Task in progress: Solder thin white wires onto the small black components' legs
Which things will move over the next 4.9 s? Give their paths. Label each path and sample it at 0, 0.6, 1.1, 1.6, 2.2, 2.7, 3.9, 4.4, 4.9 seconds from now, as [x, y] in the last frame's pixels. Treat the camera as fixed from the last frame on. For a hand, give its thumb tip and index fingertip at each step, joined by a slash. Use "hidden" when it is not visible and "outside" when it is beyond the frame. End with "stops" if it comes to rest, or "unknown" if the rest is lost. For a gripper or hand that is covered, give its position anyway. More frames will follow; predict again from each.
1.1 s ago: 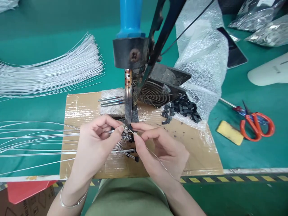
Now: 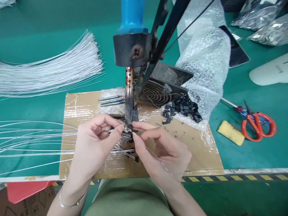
thin silver solder wire: [158, 160] [159, 161] [159, 161] [162, 160] [161, 148] [165, 148] [195, 152] [199, 153] [181, 166]
few thin white wires: hidden hidden hidden hidden hidden hidden [25, 93] outside [15, 151]
left hand: [125, 129]/[122, 131] [125, 130]/[121, 131] [126, 129]/[123, 131] [125, 138]/[125, 143] [123, 141]/[124, 146] [119, 152]/[119, 134] [85, 90]/[83, 81] [23, 87]/[29, 91] [89, 159]/[92, 161]
right hand: [135, 137]/[138, 145] [134, 137]/[137, 145] [135, 137]/[138, 144] [141, 134]/[135, 138] [172, 136]/[147, 135] [190, 146]/[162, 154] [210, 147]/[187, 154] [227, 154]/[185, 144] [140, 197]/[143, 159]

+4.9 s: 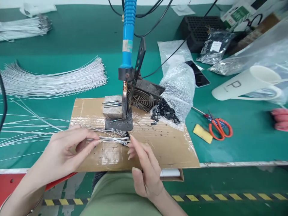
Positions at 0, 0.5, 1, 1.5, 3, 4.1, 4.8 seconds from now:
thin silver solder wire: [162, 151] [145, 159] [147, 159] [147, 153] [144, 143] stops
few thin white wires: [52, 125] [62, 120] [68, 134] [79, 134] [82, 131] stops
left hand: [94, 142]/[98, 142] [107, 148]/[106, 156] [118, 150]/[116, 157] [127, 147]/[128, 154] [124, 141]/[124, 146] [123, 142]/[124, 146] [123, 139]/[124, 142]
right hand: [131, 169]/[133, 138] [128, 155]/[129, 158] [129, 153]/[132, 159] [132, 149]/[133, 156] [130, 140]/[129, 141] [130, 138]/[128, 140] [129, 139]/[127, 138]

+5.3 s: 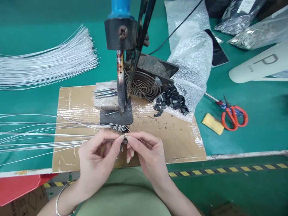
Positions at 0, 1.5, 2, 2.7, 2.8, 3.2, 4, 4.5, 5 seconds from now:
thin silver solder wire: [147, 145] [145, 143] [147, 143] [148, 143] [149, 143] [149, 143] [179, 140] [171, 138] [154, 143]
small black component: hidden hidden hidden hidden hidden hidden [156, 116] [148, 127] [128, 135]
right hand: [128, 139]/[125, 137] [129, 137]/[126, 137] [128, 138]/[126, 139] [129, 139]/[127, 141] [130, 139]/[128, 141] [131, 138]/[128, 139] [156, 116]/[156, 116] [147, 127]/[148, 126] [129, 135]/[128, 134]

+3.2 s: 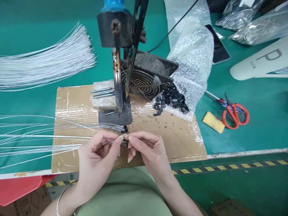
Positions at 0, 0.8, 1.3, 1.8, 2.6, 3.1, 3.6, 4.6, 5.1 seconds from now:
thin silver solder wire: [148, 143] [179, 140] [170, 138] [153, 143] [158, 151] [152, 144] [147, 140] stops
few thin white wires: [61, 136] [61, 137] [62, 136] [62, 136] [62, 135] [60, 132] [59, 127] [57, 125] [56, 126]
small black component: hidden [156, 115] [147, 127] [127, 136] [125, 133] [122, 125] [122, 117] stops
left hand: [120, 138]/[121, 142] [120, 140]/[120, 141] [120, 139]/[119, 141] [123, 140]/[124, 144] [123, 134]/[123, 138] [120, 126]/[119, 129] [117, 120]/[115, 121] [115, 117]/[115, 119] [115, 117]/[116, 118]
right hand: [130, 139]/[127, 140] [155, 116]/[155, 115] [146, 127]/[147, 126] [127, 135]/[126, 135] [148, 132]/[137, 119] [139, 132]/[139, 140] [131, 127]/[136, 134] stops

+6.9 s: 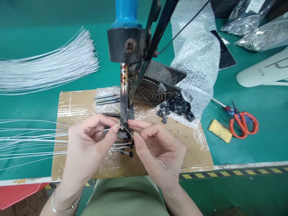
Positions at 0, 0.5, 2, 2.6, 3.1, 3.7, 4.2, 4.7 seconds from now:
right hand: [133, 136]/[139, 147] [133, 138]/[139, 147] [132, 136]/[136, 144] [132, 135]/[138, 145] [132, 135]/[136, 145] [132, 135]/[135, 145] [131, 135]/[134, 144] [132, 135]/[135, 142]

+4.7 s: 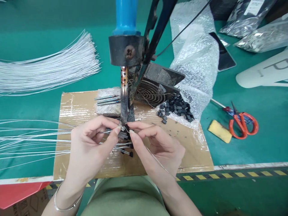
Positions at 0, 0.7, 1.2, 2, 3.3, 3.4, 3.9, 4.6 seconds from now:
thin silver solder wire: [152, 155] [152, 155] [164, 155] [200, 149] [151, 167] [151, 167] [154, 163] [156, 162]
small black component: [126, 127] [125, 127] [133, 143] [133, 143] hidden hidden hidden hidden
few thin white wires: hidden hidden hidden [20, 91] [25, 140] [27, 140] [55, 146] [55, 149]
left hand: [120, 130]/[120, 132] [119, 130]/[119, 132] [116, 135]/[120, 132] [63, 80]/[64, 79] [92, 154]/[91, 162] [97, 155]/[96, 161] [128, 151]/[125, 159] [123, 146]/[123, 152]
right hand: [132, 135]/[135, 142] [131, 135]/[134, 143] [161, 126]/[163, 132] [178, 123]/[181, 129] [126, 157]/[131, 168] [127, 158]/[131, 169] [137, 147]/[137, 159] [129, 149]/[126, 152]

